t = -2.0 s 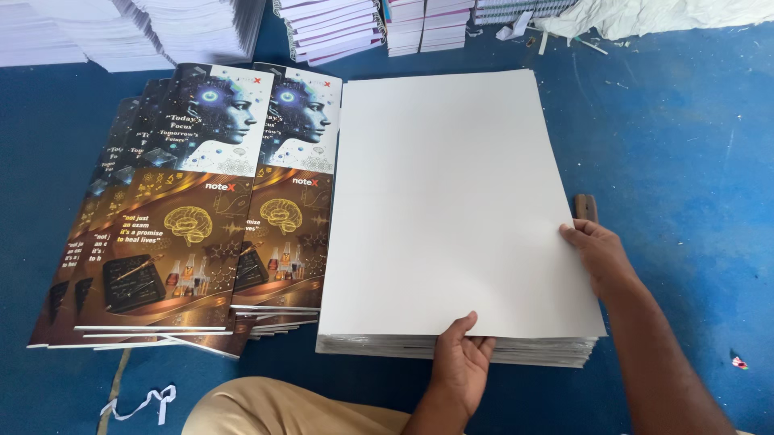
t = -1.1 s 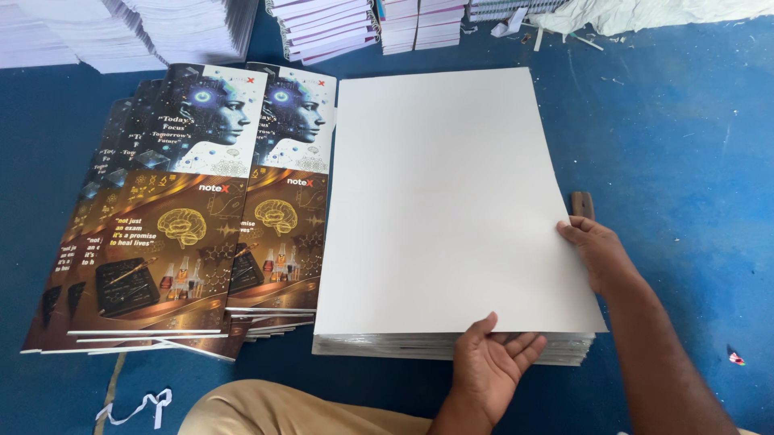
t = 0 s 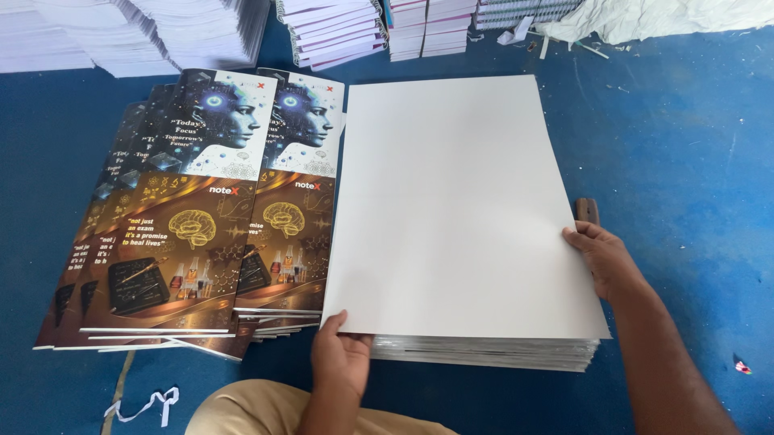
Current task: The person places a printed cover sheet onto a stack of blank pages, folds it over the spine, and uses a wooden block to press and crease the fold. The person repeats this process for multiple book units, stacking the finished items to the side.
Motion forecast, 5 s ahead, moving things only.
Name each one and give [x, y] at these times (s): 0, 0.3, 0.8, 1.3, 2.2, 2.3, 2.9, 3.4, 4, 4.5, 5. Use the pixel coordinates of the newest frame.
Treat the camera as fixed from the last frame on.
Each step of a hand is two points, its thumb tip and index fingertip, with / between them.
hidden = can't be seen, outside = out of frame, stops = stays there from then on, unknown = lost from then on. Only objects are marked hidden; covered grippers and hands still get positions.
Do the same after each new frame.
printed cover sheet with blank pages: [455, 205] [455, 205] [455, 204] [455, 205] [475, 199] [479, 199] [483, 201] [474, 204] [460, 205] [454, 203] [451, 201]
left hand: [342, 311]/[346, 304] [328, 309]/[327, 291] [335, 283]/[329, 278] [334, 263]/[332, 259] [364, 268]/[351, 248] [366, 269]/[354, 248] [373, 268]/[362, 249] [375, 271]/[363, 250] [376, 274]/[364, 247] [376, 275]/[365, 246] [380, 272]/[368, 252]
right hand: [566, 230]/[562, 229] [567, 229]/[562, 228] [567, 229]/[561, 228] [569, 231]/[564, 227] [602, 221]/[600, 212] [607, 219]/[604, 211] [606, 214]/[606, 203] [568, 201]/[575, 188] [529, 210]/[515, 194] [509, 214]/[515, 182] [469, 224]/[507, 175]

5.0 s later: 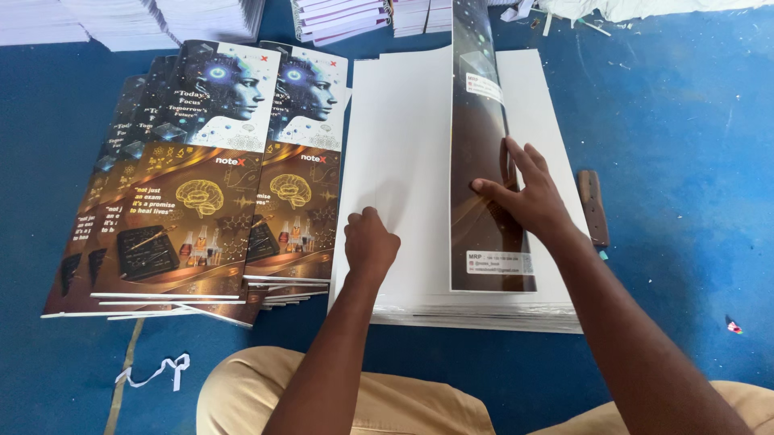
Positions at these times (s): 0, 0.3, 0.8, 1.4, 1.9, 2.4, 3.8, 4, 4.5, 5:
printed cover sheet with blank pages: [457, 167] [458, 165] [458, 164] [455, 164] [451, 160] [447, 157] stops
left hand: [386, 239]/[374, 221] [391, 226]/[373, 210] [398, 217]/[382, 205] [380, 217]/[370, 206] [415, 202]/[404, 213] [411, 207]/[408, 215] [392, 215]/[377, 208] [392, 216]/[378, 207] [387, 218]/[379, 209] [385, 213]/[383, 196]
right hand: [476, 187]/[512, 141] [474, 181]/[506, 139] [470, 184]/[506, 139] [459, 191]/[491, 144] [436, 202]/[468, 151] [436, 186]/[467, 148] [451, 175]/[468, 143] [452, 175]/[466, 143] stops

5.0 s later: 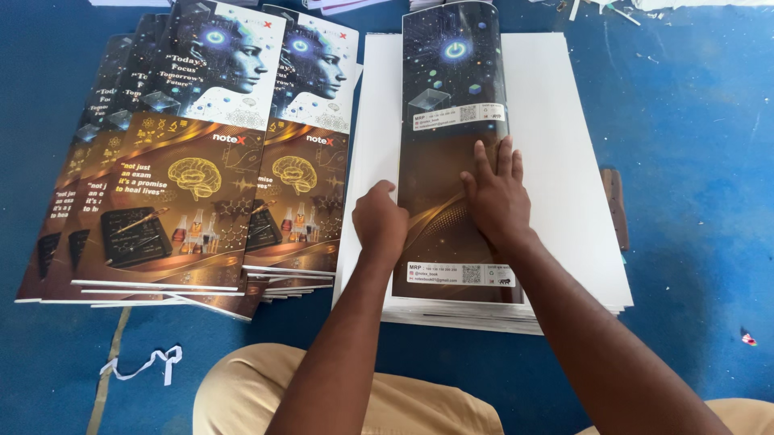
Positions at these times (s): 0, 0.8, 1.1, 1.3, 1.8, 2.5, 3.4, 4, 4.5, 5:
left hand: [392, 207]/[391, 188] [432, 215]/[415, 185] [434, 218]/[428, 156] [435, 218]/[427, 172] [434, 222]/[434, 147] [437, 222]/[436, 152] [426, 211]/[435, 140] [433, 202]/[437, 139] [435, 219]/[438, 140] [435, 221]/[436, 141]
right hand: [464, 174]/[480, 143] [462, 177]/[477, 146] [462, 177]/[476, 149] [462, 178]/[476, 150] [460, 180]/[488, 148] [460, 184]/[492, 141] [460, 186]/[493, 148] [507, 164]/[512, 152] [585, 169]/[592, 172] [606, 197]/[618, 201]

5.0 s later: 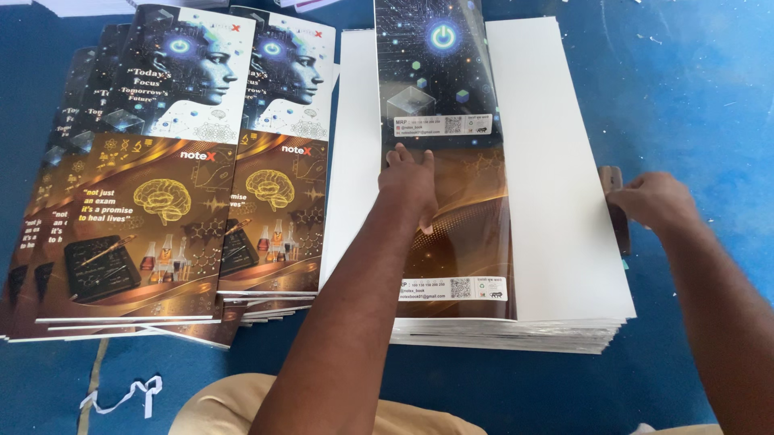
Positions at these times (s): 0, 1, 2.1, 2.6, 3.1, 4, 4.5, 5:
wooden block: [617, 210] [531, 152] [497, 190] [484, 159] [478, 133] [474, 103] [474, 87] [473, 70]
right hand: [613, 197]/[626, 201] [539, 163]/[523, 143] [510, 202]/[495, 176] [505, 175]/[493, 151] [505, 150]/[492, 132] [499, 132]/[491, 109] [500, 121]/[495, 97] [497, 109]/[495, 84]

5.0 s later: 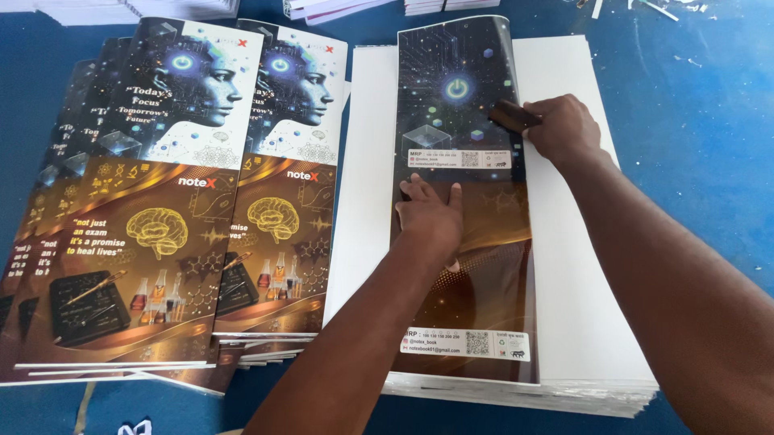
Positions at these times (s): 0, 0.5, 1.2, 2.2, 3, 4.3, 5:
wooden block: [521, 120] [522, 106] [516, 94] [512, 72] [509, 59] [503, 123] [506, 151]
left hand: [455, 273]/[453, 180] [453, 272]/[453, 180] [448, 270]/[449, 180] [445, 268]/[444, 182] [440, 249]/[444, 185] [449, 275]/[449, 188] [452, 277]/[451, 190]
right hand: [528, 134]/[525, 106] [526, 122]/[526, 93] [519, 110]/[521, 83] [514, 86]/[519, 62] [512, 72]/[519, 49] [510, 133]/[504, 113] [513, 161]/[506, 135]

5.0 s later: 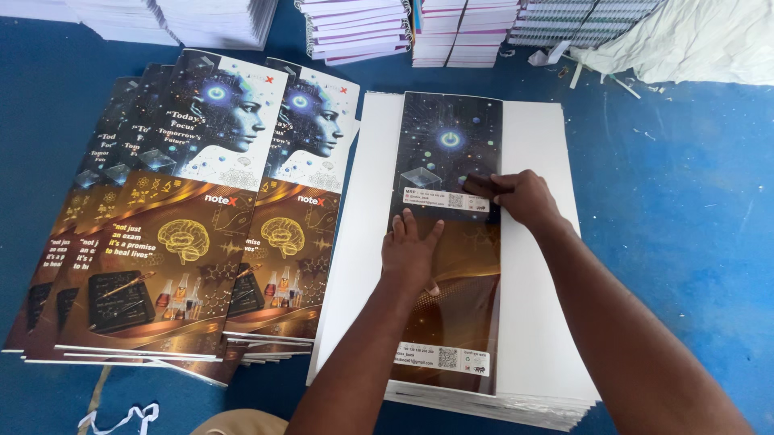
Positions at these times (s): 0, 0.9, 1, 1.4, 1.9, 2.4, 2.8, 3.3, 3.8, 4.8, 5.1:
wooden block: [491, 190] [492, 216] [492, 218] [492, 228] [490, 243] [492, 256] [492, 266] [492, 278] [490, 293] [490, 315] [490, 321]
right hand: [497, 200]/[493, 176] [497, 226]/[492, 201] [498, 229]/[492, 204] [498, 237]/[493, 211] [498, 252]/[491, 227] [500, 266]/[491, 239] [499, 276]/[492, 249] [498, 289]/[491, 263] [497, 305]/[489, 277] [498, 324]/[485, 297] [497, 331]/[485, 306]

